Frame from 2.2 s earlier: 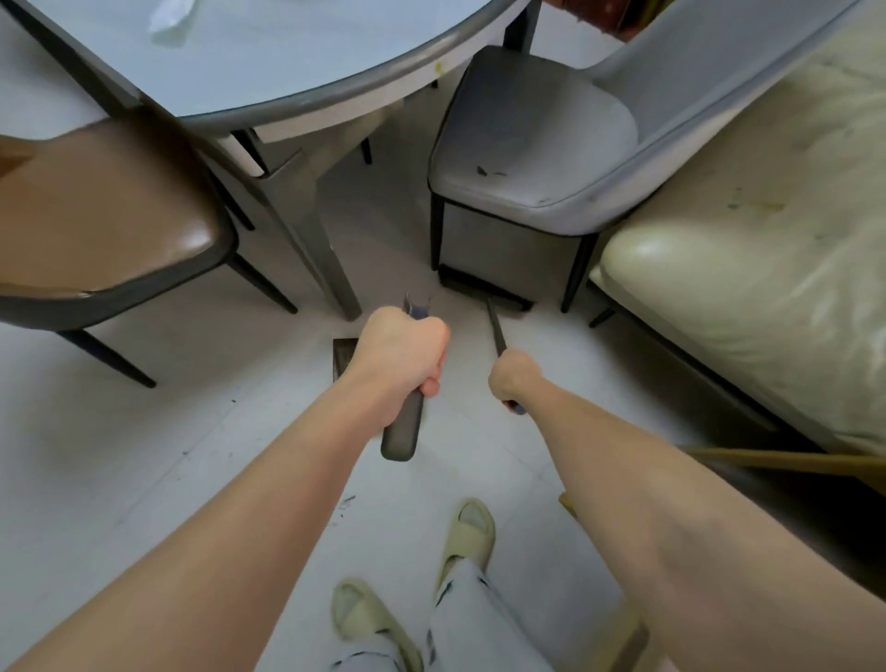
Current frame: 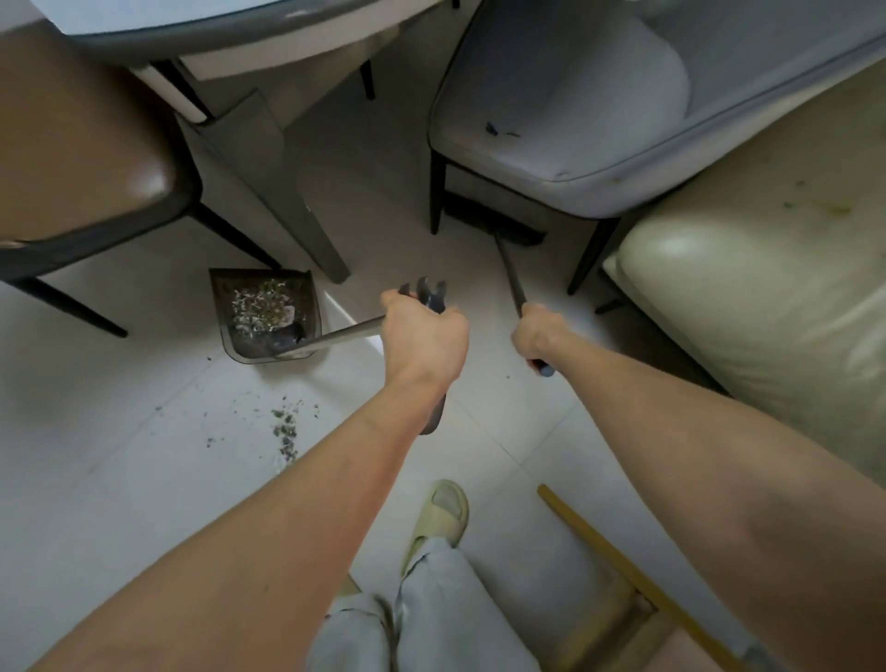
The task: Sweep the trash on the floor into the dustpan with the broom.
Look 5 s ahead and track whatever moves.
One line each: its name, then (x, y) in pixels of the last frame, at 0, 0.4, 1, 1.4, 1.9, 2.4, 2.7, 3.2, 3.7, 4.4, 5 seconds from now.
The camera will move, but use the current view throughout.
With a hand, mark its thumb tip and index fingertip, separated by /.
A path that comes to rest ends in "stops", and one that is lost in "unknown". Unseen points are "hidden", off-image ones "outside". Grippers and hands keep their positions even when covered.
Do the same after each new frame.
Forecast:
long-handled broom: (500, 242) (420, 333) (248, 493) (180, 559) (12, 488) (14, 436) outside outside outside outside outside
gray long-handled dustpan: (270, 316) (165, 381) outside outside outside outside outside outside outside outside outside
left hand: (442, 304)/(420, 290) (268, 359)/(268, 350) outside outside outside outside outside outside outside outside outside
right hand: (523, 336)/(521, 323) (445, 428)/(446, 411) (343, 587)/(334, 570) (224, 648)/(195, 650) (101, 533)/(52, 540) (111, 469)/(96, 475) (63, 382)/(71, 374) (100, 371)/(106, 371) (21, 452)/(49, 464) outside/(8, 534) outside

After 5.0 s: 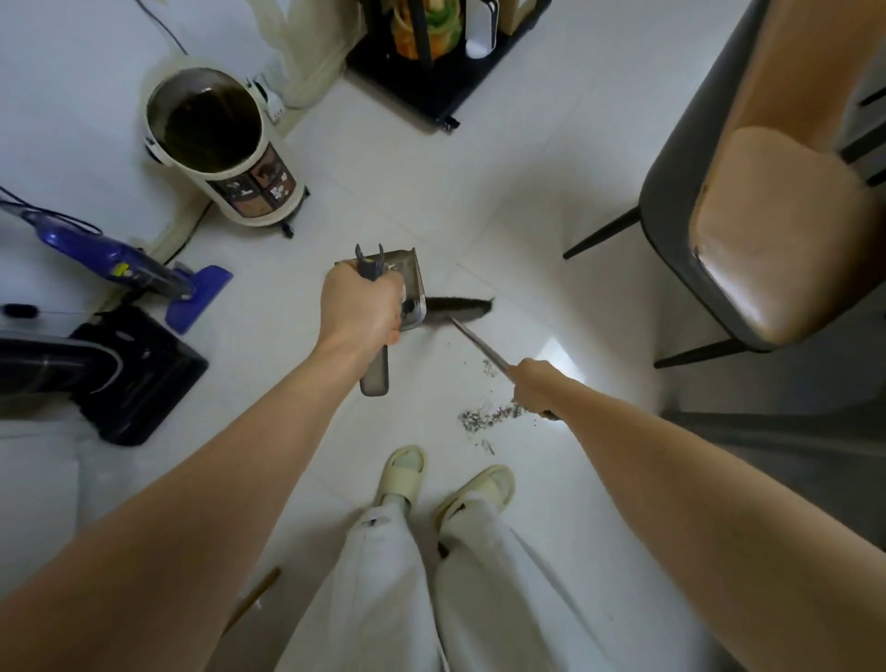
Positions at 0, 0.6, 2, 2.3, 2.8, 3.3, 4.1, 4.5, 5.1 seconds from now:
long-handled broom: (460, 323) (490, 357) (510, 453) (487, 443) (467, 398) (463, 473) (452, 465) (455, 466) (357, 384)
gray long-handled dustpan: (404, 284) (400, 287) (487, 347) (459, 356) (408, 335) (352, 390) (294, 389) (301, 354) (297, 349)
pile of small trash scraps: (490, 416) (490, 416) (490, 416) (490, 416) (490, 416) (490, 416) (490, 416) (490, 416) (329, 355)
left hand: (389, 288)/(383, 286) (379, 275)/(370, 275) (481, 324)/(478, 324) (467, 318)/(466, 321) (406, 305)/(407, 309) (367, 330)/(364, 343) (349, 324)/(359, 319) (354, 316)/(357, 315) (371, 318)/(363, 308)
right hand: (532, 390)/(527, 386) (626, 410)/(597, 412) (462, 518)/(460, 507) (477, 563)/(466, 544) (512, 516)/(512, 494) (528, 630)/(509, 597) (390, 564)/(383, 545) (393, 549)/(387, 532) (335, 502)/(342, 481)

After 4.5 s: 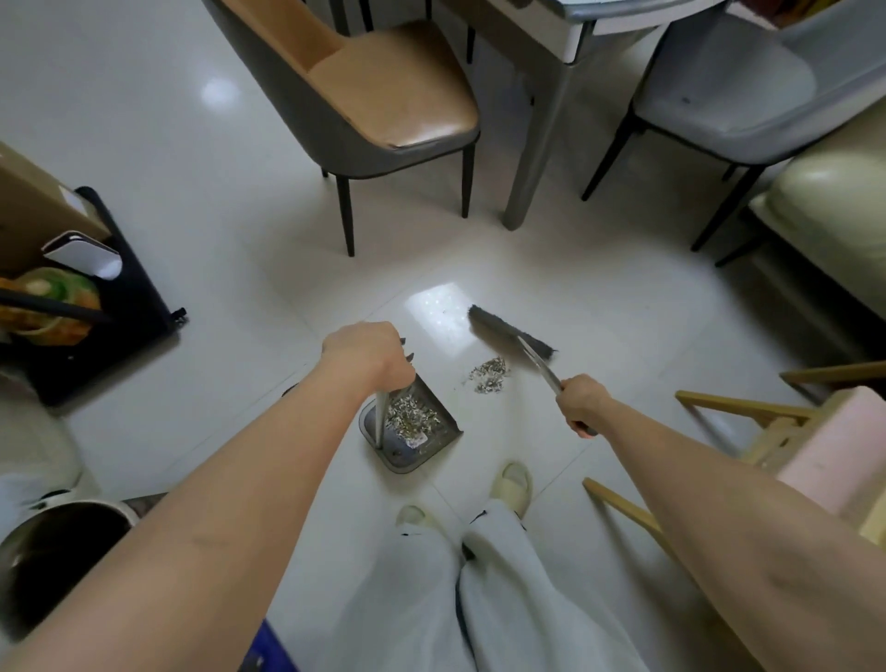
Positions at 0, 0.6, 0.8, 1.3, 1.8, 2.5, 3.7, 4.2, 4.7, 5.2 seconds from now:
long-handled broom: (523, 344) (441, 401) (433, 388) (438, 369) (374, 422) (361, 420) (327, 402) (348, 401) (377, 493) (417, 475)
gray long-handled dustpan: (410, 424) (404, 427) (398, 430) (344, 453) (328, 472) (292, 540) (306, 432) (318, 486) (328, 627) (355, 660)
pile of small trash scraps: (489, 374) (410, 421) (411, 420) (382, 432) (371, 441) (350, 474) (319, 370) (332, 441) (342, 565) (370, 567)
left hand: (391, 366)/(389, 367) (396, 356)/(387, 356) (382, 365)/(371, 367) (300, 398)/(295, 396) (297, 413)/(291, 404) (221, 517)/(229, 504) (311, 526)/(311, 522) (276, 539)/(273, 541) (236, 666)/outside (263, 648)/(255, 653)
right hand: (578, 406)/(564, 411) (536, 432)/(518, 432) (528, 433)/(508, 421) (502, 426)/(495, 425) (474, 455)/(454, 448) (441, 450)/(431, 455) (446, 443)/(429, 413) (462, 433)/(440, 408) (475, 475)/(469, 471) (537, 475)/(527, 481)

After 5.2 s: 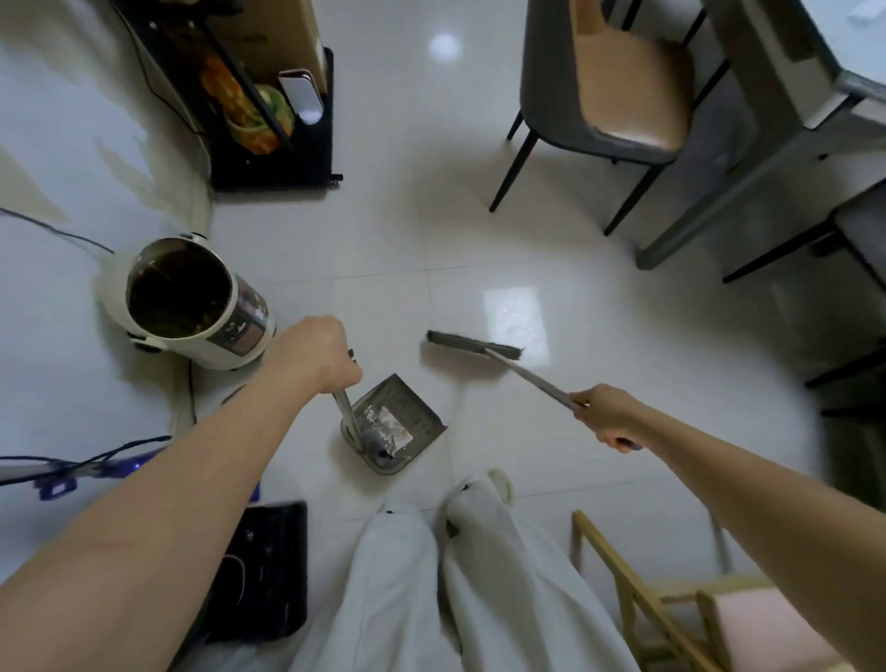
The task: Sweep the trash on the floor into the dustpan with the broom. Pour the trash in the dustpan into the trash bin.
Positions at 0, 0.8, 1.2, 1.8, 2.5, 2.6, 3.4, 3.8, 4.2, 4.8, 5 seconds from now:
long-handled broom: (491, 353) (439, 340) (472, 358) (385, 336) (352, 327) (370, 355) (365, 337) (365, 410) (367, 320) (374, 215) (348, 207)
gray long-handled dustpan: (390, 424) (394, 414) (349, 421) (314, 427) (304, 421) (307, 417) (299, 455) (284, 474) (299, 389) (309, 220) (280, 195)
pile of small trash scraps: (377, 435) (379, 422) (335, 427) (301, 440) (303, 435) (307, 430) (297, 469) (286, 484) (313, 395) (310, 224) (282, 201)
left hand: (340, 366)/(333, 367) (342, 357)/(340, 353) (299, 360)/(297, 353) (223, 396)/(217, 393) (218, 432)/(203, 439) (214, 426)/(198, 436) (211, 465)/(198, 472) (205, 454)/(189, 459) (231, 395)/(236, 394) (268, 179)/(260, 187) (250, 155)/(247, 162)
right hand: (593, 408)/(576, 414) (517, 405)/(498, 396) (497, 422)/(488, 420) (432, 386)/(423, 374) (395, 315)/(390, 319) (414, 323)/(413, 333) (398, 332)/(394, 332) (401, 354)/(405, 358) (380, 268)/(377, 269) (257, 65)/(261, 74) (220, 60)/(232, 70)

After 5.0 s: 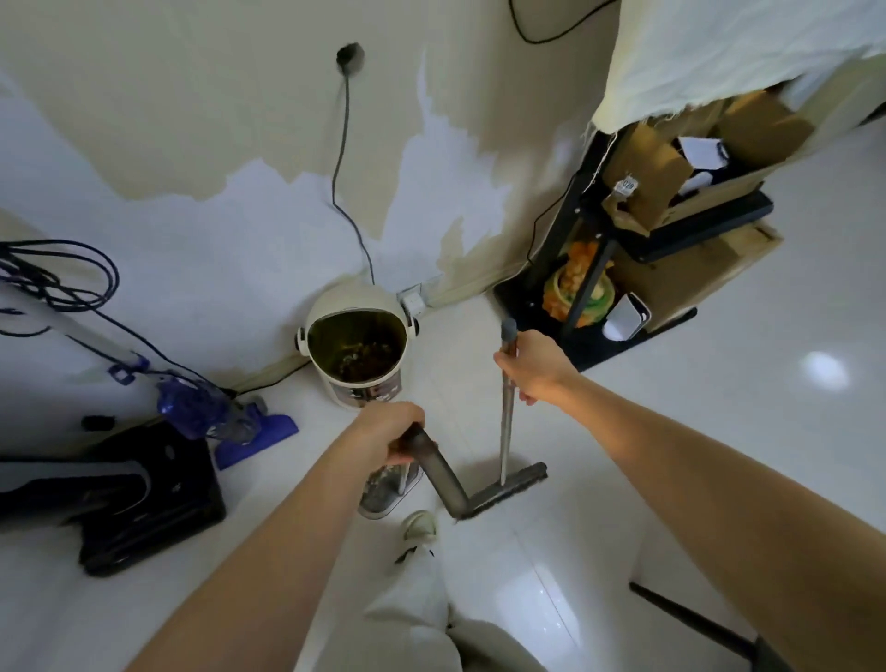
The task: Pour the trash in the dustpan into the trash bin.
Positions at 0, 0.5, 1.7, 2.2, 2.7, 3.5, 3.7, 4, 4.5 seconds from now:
long-handled broom: (505, 450) (464, 346) (456, 295) stops
gray long-handled dustpan: (390, 482) (434, 364) (452, 283) (430, 382) (418, 429) (430, 445) (425, 459) (396, 435) (382, 374)
pile of small trash scraps: (383, 489) (429, 365) hidden (442, 375) (427, 427) (442, 437) (438, 450) (416, 435) (394, 378)
left hand: (421, 427)/(417, 423) (433, 293)/(432, 301) (479, 229)/(486, 235) (510, 300)/(495, 291) (436, 459)/(431, 456) (449, 461)/(441, 458) (448, 477)/(432, 468) (435, 480)/(401, 466) (388, 425)/(369, 404)
right hand: (504, 352)/(505, 363) (462, 250)/(469, 259) (474, 240)/(471, 243) (487, 355)/(482, 353) (455, 415)/(464, 396) (461, 406)/(463, 407) (466, 403)/(467, 405) (455, 372)/(455, 373) (451, 334)/(450, 342)

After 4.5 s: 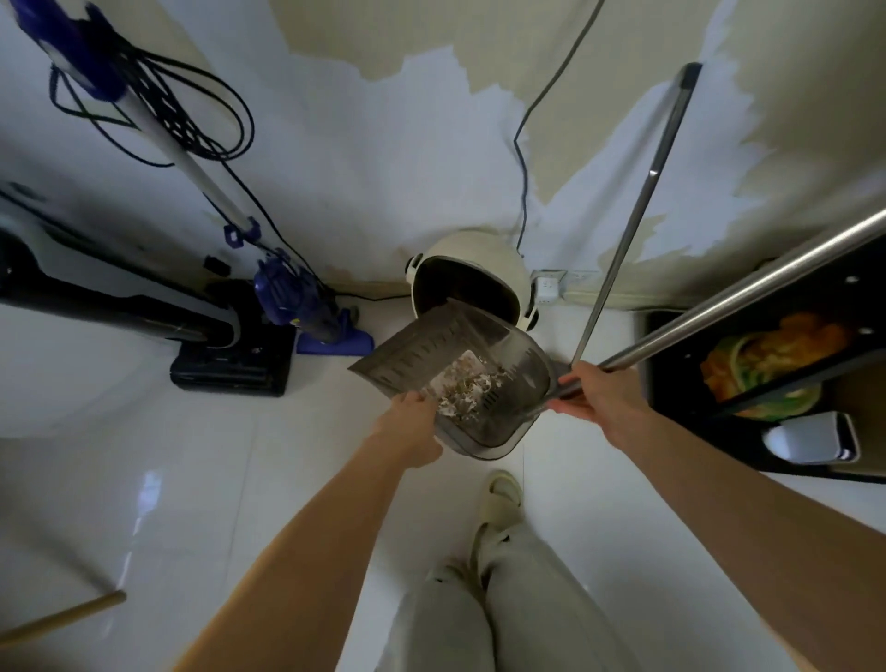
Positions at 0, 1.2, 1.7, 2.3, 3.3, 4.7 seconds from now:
gray long-handled dustpan: (460, 377) (418, 321) (424, 329) (424, 333) (437, 334) (421, 343)
pile of small trash scraps: (471, 388) (435, 311) (450, 317) (443, 307) (470, 306) (441, 305)
left hand: (435, 439)/(430, 399) (423, 339)/(389, 305) (422, 335)/(398, 320) (421, 328)/(407, 337) (432, 332)/(418, 353) (412, 320)/(404, 343)
right hand: (568, 376)/(561, 383) (485, 376)/(472, 371) (489, 338)/(479, 344) (486, 278)/(486, 296) (517, 284)/(514, 306) (486, 277)/(491, 292)

